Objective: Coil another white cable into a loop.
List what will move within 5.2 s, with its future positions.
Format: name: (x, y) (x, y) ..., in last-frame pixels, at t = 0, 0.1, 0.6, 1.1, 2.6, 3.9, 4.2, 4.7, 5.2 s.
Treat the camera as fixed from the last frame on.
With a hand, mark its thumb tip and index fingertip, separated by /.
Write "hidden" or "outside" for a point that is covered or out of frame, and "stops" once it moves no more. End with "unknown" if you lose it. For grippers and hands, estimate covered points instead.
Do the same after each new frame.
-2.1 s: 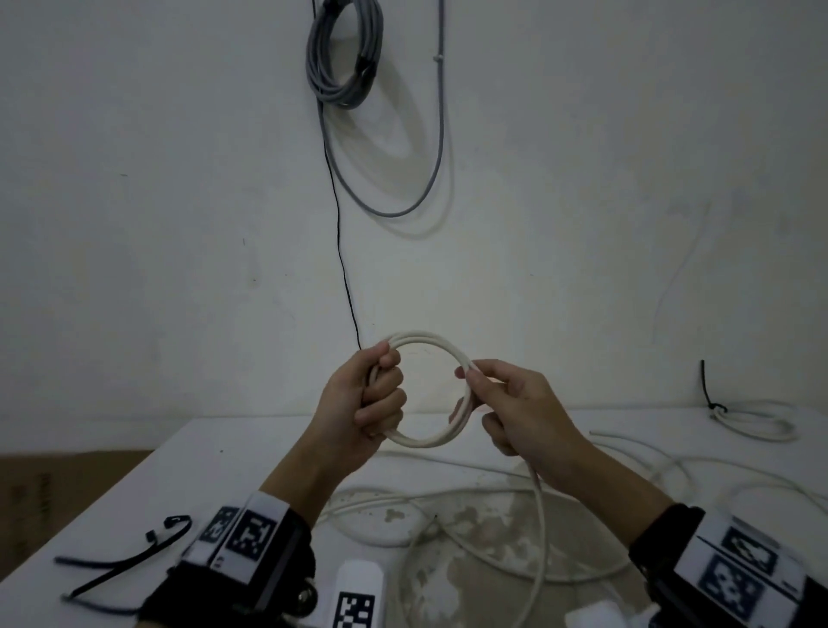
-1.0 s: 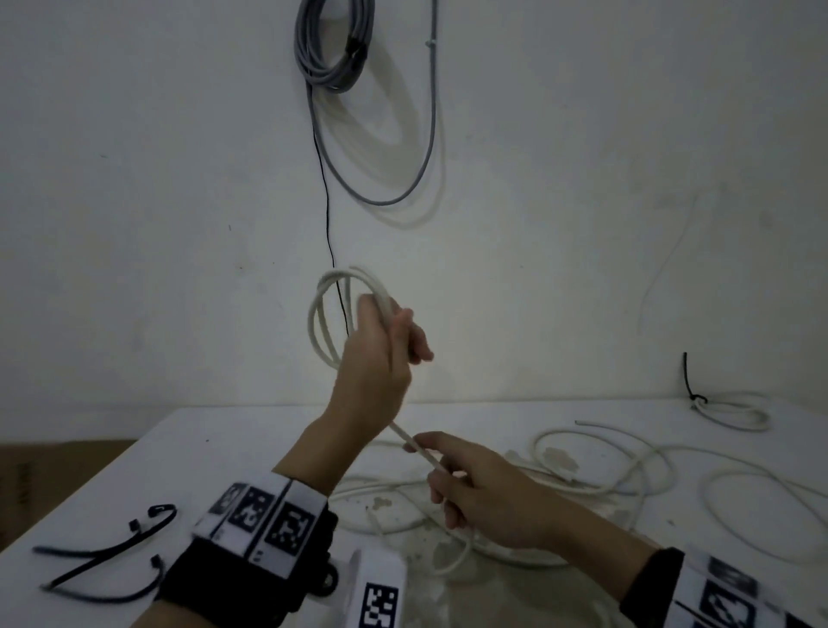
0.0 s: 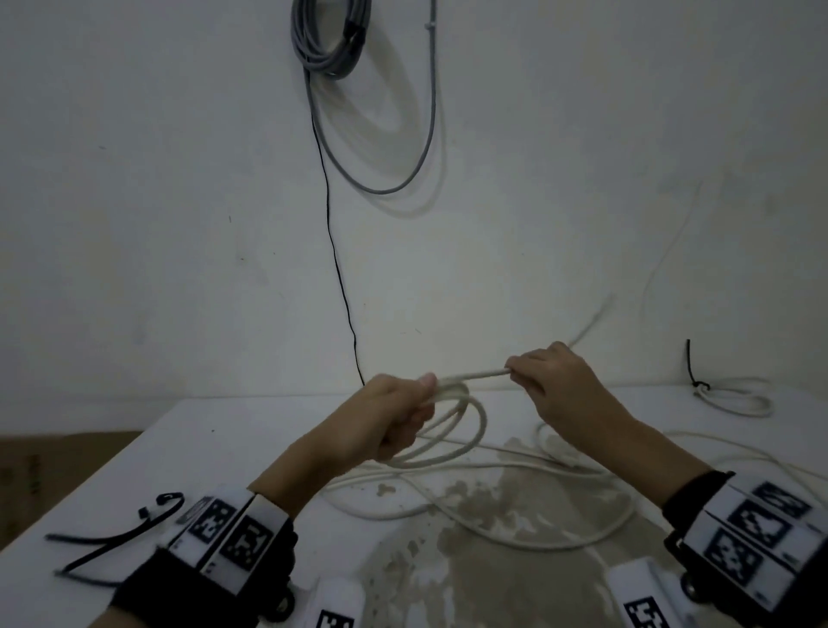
white cable: (442, 421) (443, 396) (413, 354) (423, 352) (444, 395) (461, 433) (458, 453) (455, 464) (470, 444)
left hand: (434, 367)/(407, 417) (408, 329)/(398, 379) (357, 305)/(378, 332) (386, 305)/(412, 331) (423, 319)/(460, 340) (437, 323)/(498, 373) (451, 332)/(463, 418) (458, 327)/(462, 420) (461, 392)/(465, 377)
right hand: (516, 380)/(513, 383) (504, 385)/(501, 393) (443, 421)/(443, 390) (432, 404)/(418, 414) (476, 345)/(454, 352) (436, 362)/(439, 376) (450, 361)/(452, 375) (462, 362)/(460, 426) (498, 372)/(492, 402)

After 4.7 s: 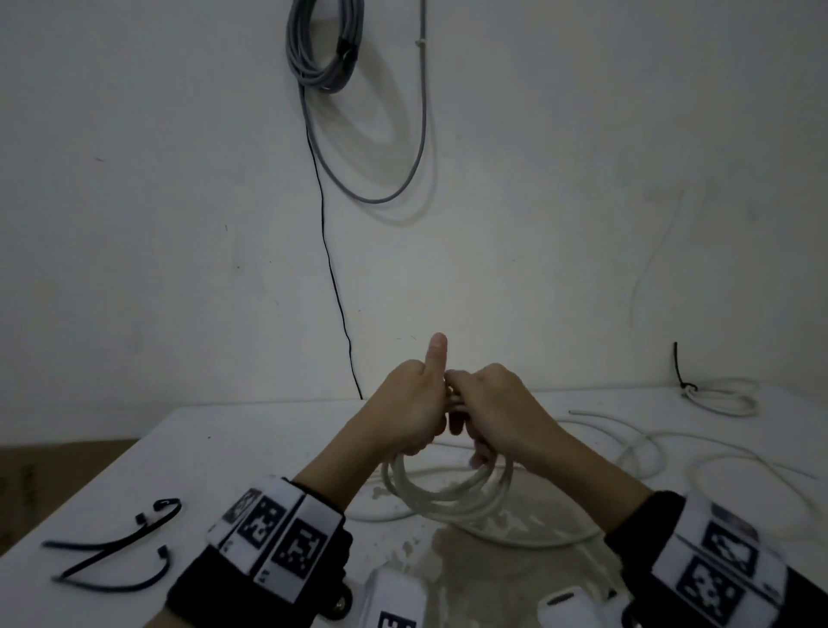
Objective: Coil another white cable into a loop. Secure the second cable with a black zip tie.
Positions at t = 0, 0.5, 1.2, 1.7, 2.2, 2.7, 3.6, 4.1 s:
white cable: (446, 464) (461, 444) (422, 478) (393, 464) (355, 478) (243, 533) (120, 591) (290, 518)
black zip tie: (119, 588) (119, 588) (119, 588) (119, 588) (119, 588) (119, 588) (201, 529) (299, 464)
left hand: (448, 331)/(452, 420) (452, 393)/(456, 380) (399, 401)/(427, 422) (360, 377)/(376, 408) (313, 411)/(333, 404) (219, 457)/(227, 444) (138, 518)/(150, 528) (292, 453)/(300, 471)
right hand: (452, 365)/(451, 427) (487, 374)/(482, 403) (402, 408)/(422, 410) (383, 387)/(396, 395) (330, 419)/(356, 415) (230, 457)/(233, 464) (194, 489)/(191, 486) (297, 451)/(299, 444)

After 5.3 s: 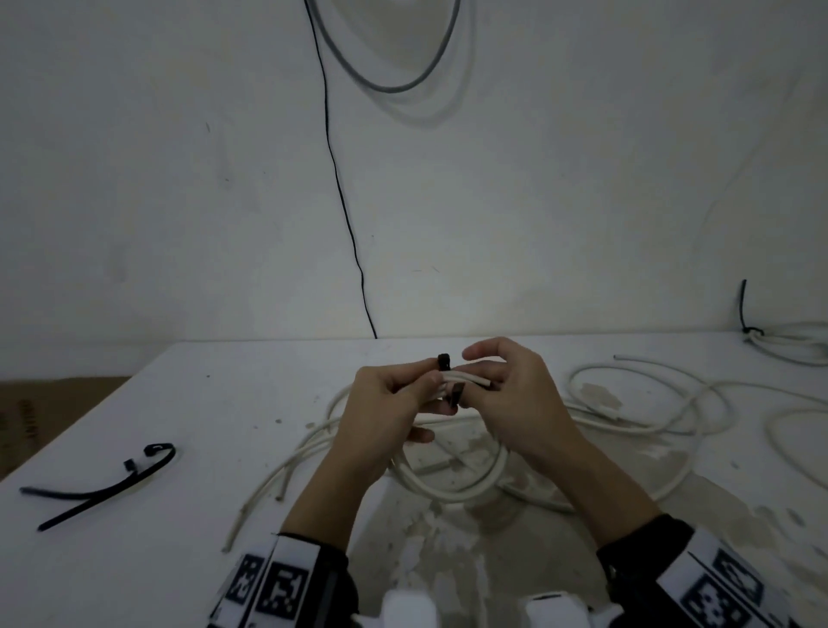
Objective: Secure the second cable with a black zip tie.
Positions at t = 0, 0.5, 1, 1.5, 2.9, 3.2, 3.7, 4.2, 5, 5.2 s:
white cable: (449, 440) (445, 442) (444, 435) (447, 433) (444, 439) (442, 441) (476, 436) (464, 425) (475, 418) (472, 420)
black zip tie: (449, 378) (438, 337) (441, 356) (457, 359) (447, 384) (447, 377) (460, 339) (442, 351) (446, 341) (448, 335)
left hand: (435, 372)/(451, 358) (431, 363)/(442, 347) (432, 364)/(438, 350) (430, 360)/(437, 346) (431, 360)/(437, 351) (430, 362)/(436, 350) (453, 342)/(473, 344) (426, 328)/(428, 395) (439, 339)/(428, 385) (436, 329)/(429, 380)
right hand: (449, 383)/(459, 357) (439, 364)/(438, 350) (444, 350)/(431, 386) (456, 338)/(447, 362) (439, 382)/(446, 409) (447, 371)/(436, 391) (471, 343)/(462, 355) (458, 366)/(463, 384) (453, 347)/(445, 312) (462, 338)/(444, 323)

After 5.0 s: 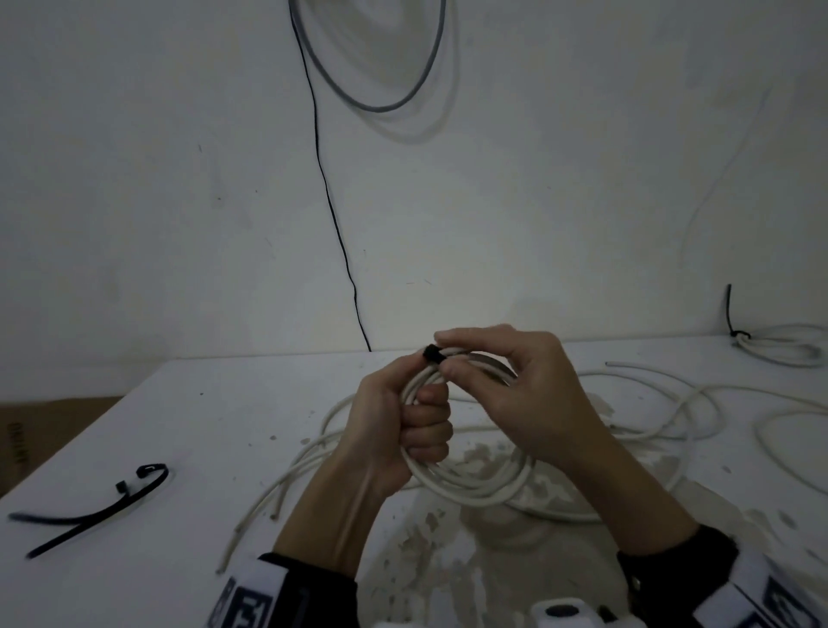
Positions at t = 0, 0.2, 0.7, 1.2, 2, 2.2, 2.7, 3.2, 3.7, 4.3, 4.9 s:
white cable: (466, 430) (463, 432) (461, 426) (466, 427) (472, 417) (468, 409) (450, 403) (443, 413) (458, 417) (477, 431) (477, 431)
black zip tie: (435, 355) (437, 349) (442, 342) (447, 340) (440, 327) (433, 320) (414, 310) (446, 350) (435, 347) (474, 315) (454, 335)
left hand: (429, 352)/(419, 398) (427, 342)/(419, 393) (431, 335)/(431, 392) (433, 327)/(442, 390) (429, 312)/(448, 368) (424, 311)/(433, 354) (405, 306)/(415, 349) (416, 311)/(444, 364) (426, 311)/(466, 347) (450, 327)/(459, 396) (420, 309)/(474, 333)
right hand: (443, 360)/(434, 326) (452, 350)/(434, 336) (446, 349)/(442, 308) (449, 345)/(435, 337) (451, 334)/(467, 319) (441, 326)/(456, 319) (440, 331)/(433, 296) (405, 311)/(400, 298) (429, 286)/(428, 292) (463, 223)/(463, 233) (444, 261)/(446, 268)

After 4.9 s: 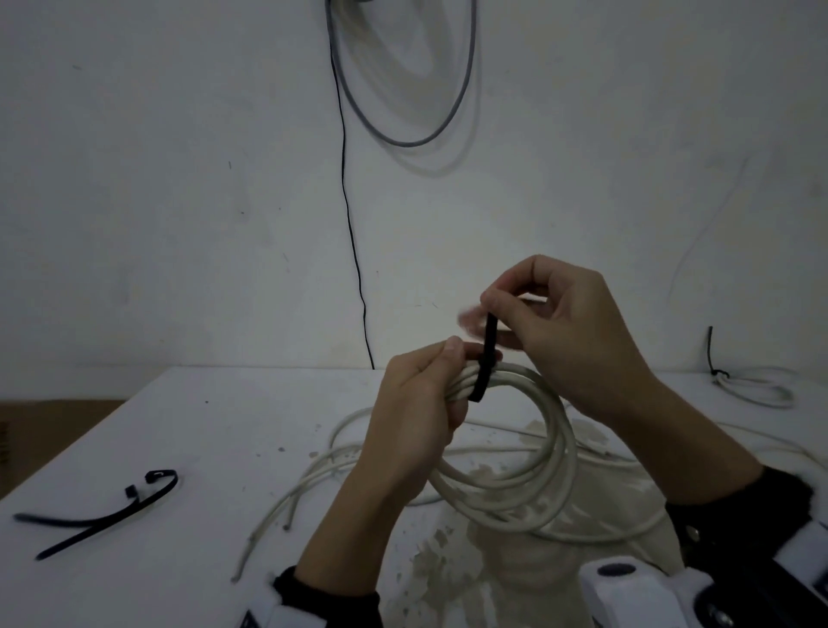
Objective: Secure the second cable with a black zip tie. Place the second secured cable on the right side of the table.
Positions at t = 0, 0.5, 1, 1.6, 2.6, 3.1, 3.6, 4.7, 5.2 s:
white cable: (505, 448) (507, 454) (495, 445) (485, 442) (473, 408) (477, 396) (497, 379) hidden hidden
black zip tie: (486, 360) (501, 356) (484, 346) (481, 343) (455, 342) (479, 333) (496, 332) hidden hidden
left hand: (455, 335)/(504, 359) (503, 350)/(530, 357) (487, 340)/(515, 365) (485, 350)/(492, 410) (430, 319)/(463, 354) (413, 322)/(437, 375) (442, 300)/(485, 352) unknown
right hand: (481, 293)/(483, 300) (494, 279)/(501, 291) (487, 279)/(479, 301) (469, 330)/(469, 336) (500, 295)/(508, 372) (528, 303)/(516, 366) (550, 389)/(547, 402) unknown

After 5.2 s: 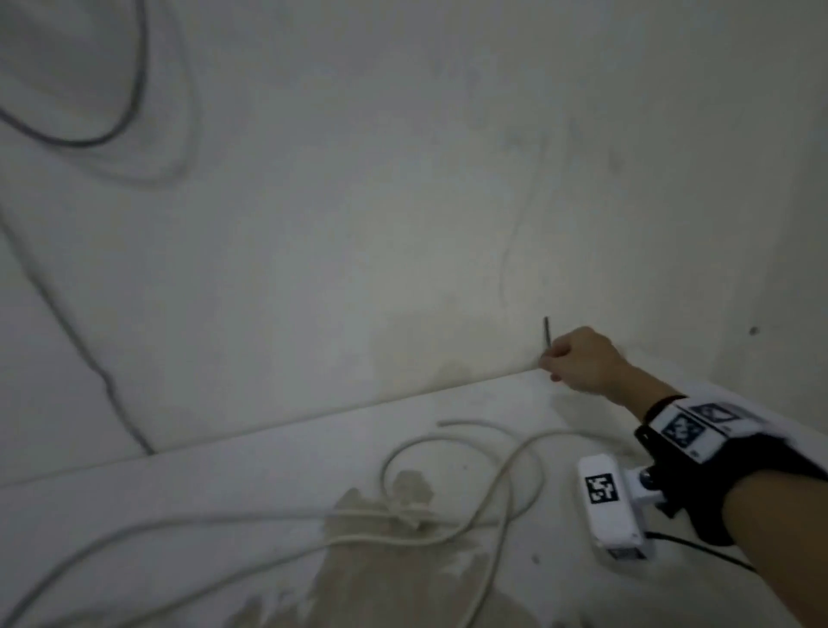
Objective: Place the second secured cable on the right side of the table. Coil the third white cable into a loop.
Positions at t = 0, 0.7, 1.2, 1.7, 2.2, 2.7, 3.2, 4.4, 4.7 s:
long white cable: (349, 528) (349, 528) (204, 451) (172, 439) (187, 260) (130, 358) (197, 410) (219, 451) (218, 444)

